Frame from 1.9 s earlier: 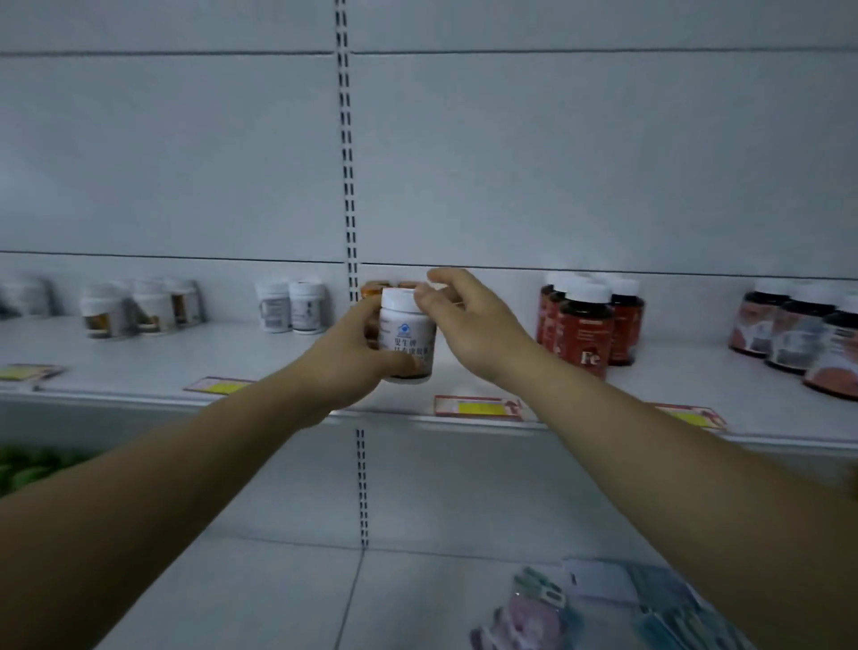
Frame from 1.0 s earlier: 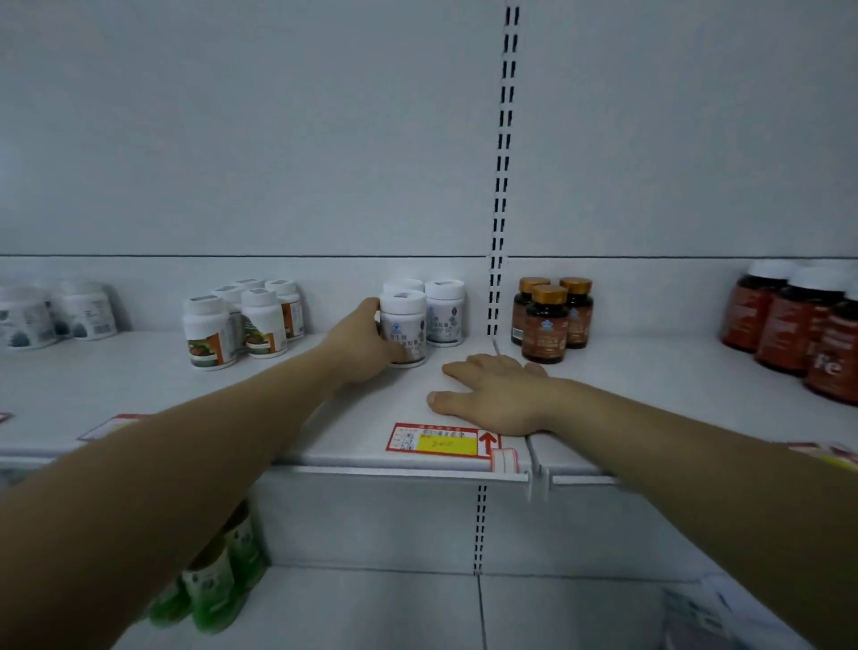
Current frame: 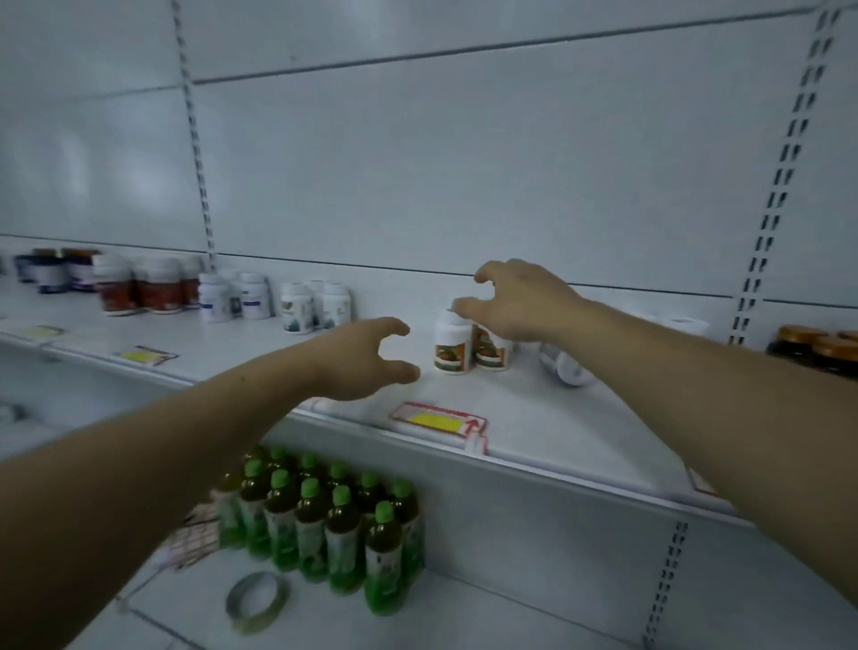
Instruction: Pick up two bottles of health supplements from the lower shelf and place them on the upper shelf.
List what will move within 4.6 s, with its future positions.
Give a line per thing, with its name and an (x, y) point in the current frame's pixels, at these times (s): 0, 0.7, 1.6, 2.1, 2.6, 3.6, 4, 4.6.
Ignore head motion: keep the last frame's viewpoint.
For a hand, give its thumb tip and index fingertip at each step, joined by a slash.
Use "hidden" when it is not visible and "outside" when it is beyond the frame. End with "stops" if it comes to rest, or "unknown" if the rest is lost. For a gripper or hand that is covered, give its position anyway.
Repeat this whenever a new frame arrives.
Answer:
white jar with blue logo and grey print: (566, 363) (566, 363) (604, 375) (632, 371) (632, 361) (638, 359) (648, 364) hidden
left hand: (421, 368)/(411, 325) (421, 355)/(424, 321) (610, 373)/(604, 331) (636, 397)/(626, 334) (654, 396)/(613, 349) (650, 393)/(616, 363) (616, 371)/(588, 324) (59, 392)/(74, 344)
right hand: (450, 298)/(473, 271) (458, 298)/(484, 278) (661, 416)/(678, 403) (665, 420)/(680, 406) (662, 427)/(679, 402) (660, 423)/(677, 401) (666, 327)/(685, 299) (21, 290)/(86, 264)

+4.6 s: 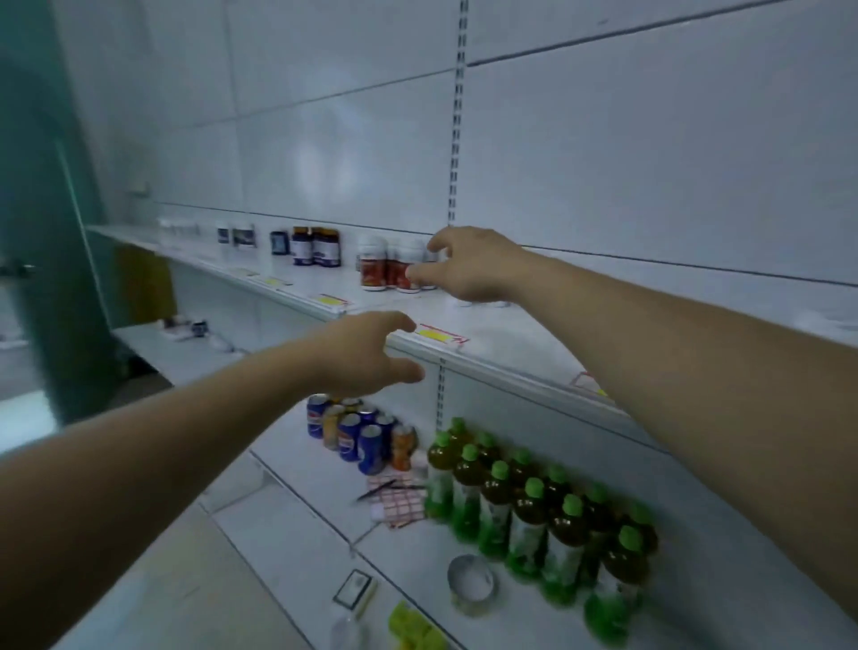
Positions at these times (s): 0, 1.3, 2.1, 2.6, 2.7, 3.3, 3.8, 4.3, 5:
small white bottle with yellow label: hidden (171, 336) (171, 336) (171, 336) (171, 336) (171, 336) (172, 334) (163, 301) (122, 273)
small white bottle with green label: hidden hidden hidden (178, 340) (178, 340) (178, 340) (177, 325) (176, 309) (125, 277)
left hand: (427, 369)/(418, 321) (129, 326)/(136, 315) (126, 295)/(137, 291) (129, 303)/(146, 301) (133, 305)/(150, 304) (154, 325)/(175, 322) (166, 334)/(174, 333) (161, 300)/(166, 297) (122, 271)/(124, 266)
right hand: (401, 267)/(426, 245) (140, 295)/(165, 295) (152, 282)/(172, 285) (151, 289)/(173, 292) (154, 294)/(172, 299) (167, 320)/(182, 323) (167, 336)/(177, 335) (168, 302)/(178, 304) (119, 270)/(130, 264)

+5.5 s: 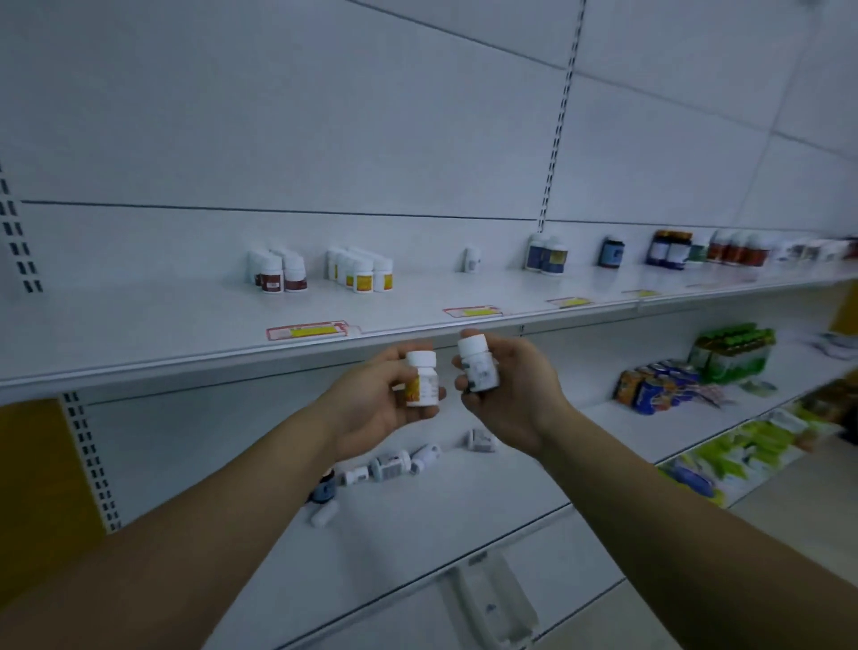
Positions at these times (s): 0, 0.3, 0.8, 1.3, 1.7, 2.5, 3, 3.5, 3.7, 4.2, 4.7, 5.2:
small white bottle with yellow label: (421, 378) (552, 333) (616, 267) (590, 260) (445, 279) (373, 279) stops
small white bottle with green label: (477, 363) (609, 327) (642, 274) (604, 259) (491, 272) (437, 280) (500, 270) (484, 261) stops
left hand: (414, 371)/(435, 349) (548, 331)/(568, 305) (618, 276)/(629, 244) (593, 269)/(598, 243) (452, 291)/(446, 260) (380, 287)/(356, 259) (516, 286)/(481, 277) (506, 292)/(476, 280) (508, 292)/(476, 281) (516, 298)/(479, 274) (391, 530)/(339, 493) (269, 559)/(220, 555)
right hand: (478, 352)/(458, 340) (610, 311)/(593, 302) (644, 259)/(637, 249) (599, 250)/(604, 239) (489, 268)/(482, 254) (434, 279)/(428, 263) (498, 270)/(494, 262) (484, 262)/(486, 257) (481, 262)/(487, 261) (482, 255)/(474, 245) (406, 410)/(379, 375) (325, 480)/(323, 459)

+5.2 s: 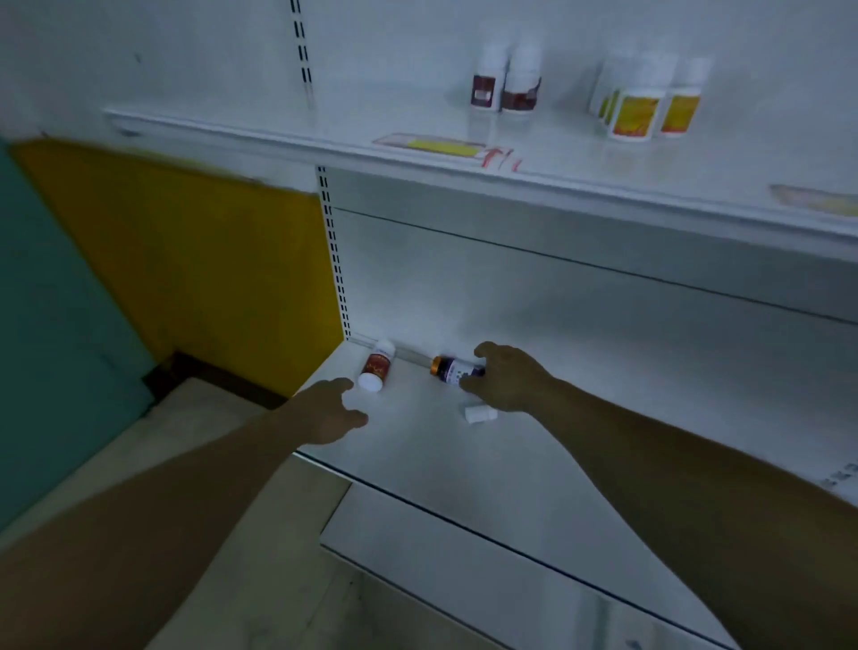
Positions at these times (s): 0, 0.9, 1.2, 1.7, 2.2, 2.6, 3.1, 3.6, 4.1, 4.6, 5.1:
white bottle with red label: (377, 366) (373, 366) (388, 381) hidden hidden hidden hidden hidden hidden hidden hidden
dark purple bottle with orange cap: (457, 371) (428, 376) (475, 449) hidden hidden hidden hidden hidden hidden hidden hidden
left hand: (370, 414)/(349, 381) (375, 386)/(358, 363) (397, 444)/(396, 376) unknown
right hand: (459, 380)/(477, 358) (414, 378)/(430, 358) (456, 453)/(478, 405) unknown

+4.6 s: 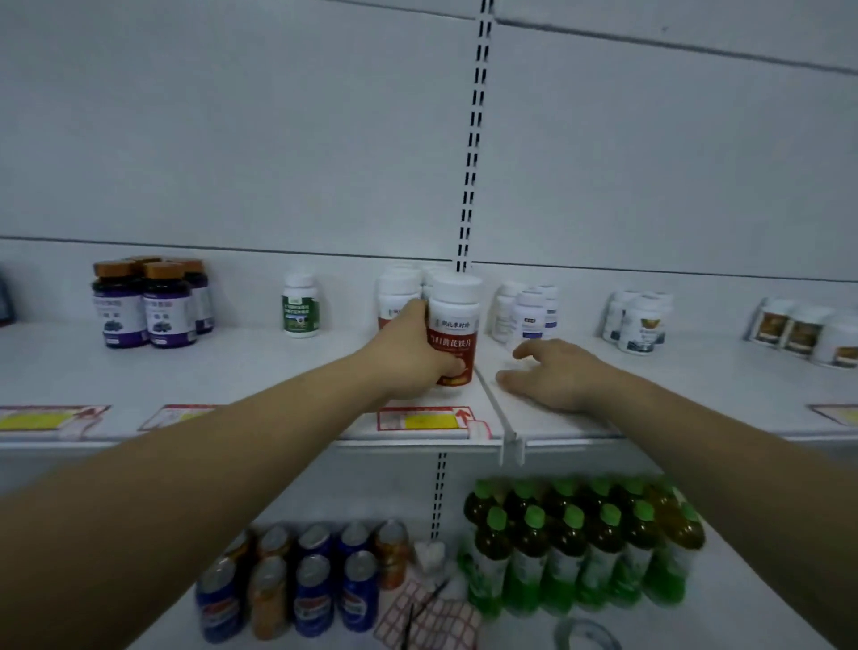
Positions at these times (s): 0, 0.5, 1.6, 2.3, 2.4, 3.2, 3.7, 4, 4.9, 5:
left hand: (465, 368)/(451, 319) (467, 336)/(421, 250) (278, 381)/(252, 315) outside outside outside outside outside outside unknown
right hand: (492, 373)/(512, 358) (490, 377)/(505, 360) (337, 282)/(364, 252) outside outside outside outside outside outside outside

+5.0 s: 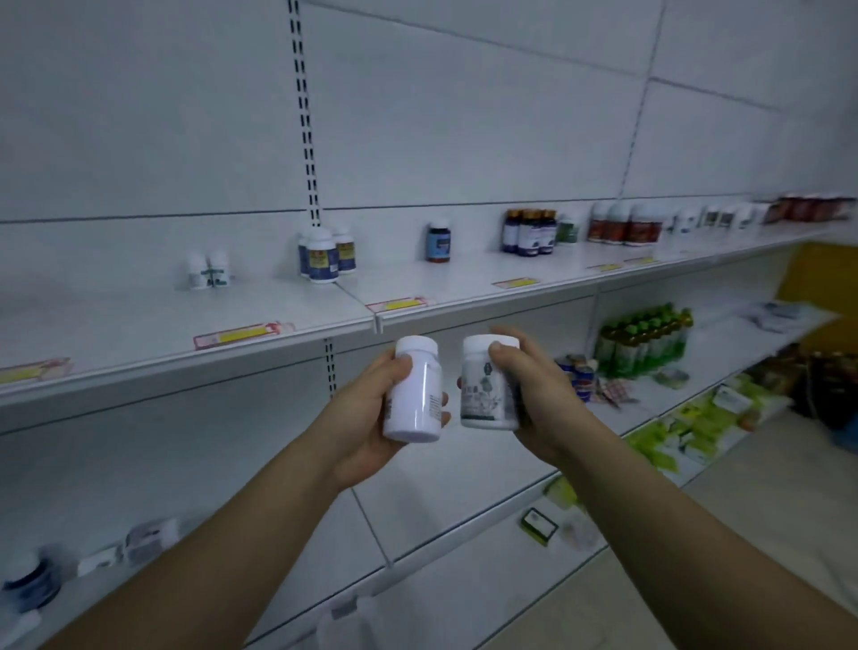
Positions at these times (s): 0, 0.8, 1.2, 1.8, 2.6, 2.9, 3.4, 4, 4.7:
white bottle with purple stripe: (414, 389) outside (846, 268) (834, 234) (712, 222) (681, 221) (708, 214) (737, 211) hidden
second white jar with blue logo and grey print: (491, 382) outside outside (856, 238) (711, 227) (697, 227) (699, 222) (780, 206) (793, 218)
left hand: (410, 362)/(425, 354) outside (825, 250)/(855, 260) (822, 230)/(822, 223) (700, 222)/(692, 207) (671, 220)/(660, 205) (695, 214)/(688, 194) (794, 218)/(785, 213) (803, 227)/(774, 227)
right hand: (488, 349)/(483, 335) outside outside outside/(848, 212) (719, 212)/(717, 206) (707, 223)/(702, 208) (712, 217)/(706, 200) (789, 200)/(788, 190) (800, 215)/(799, 203)

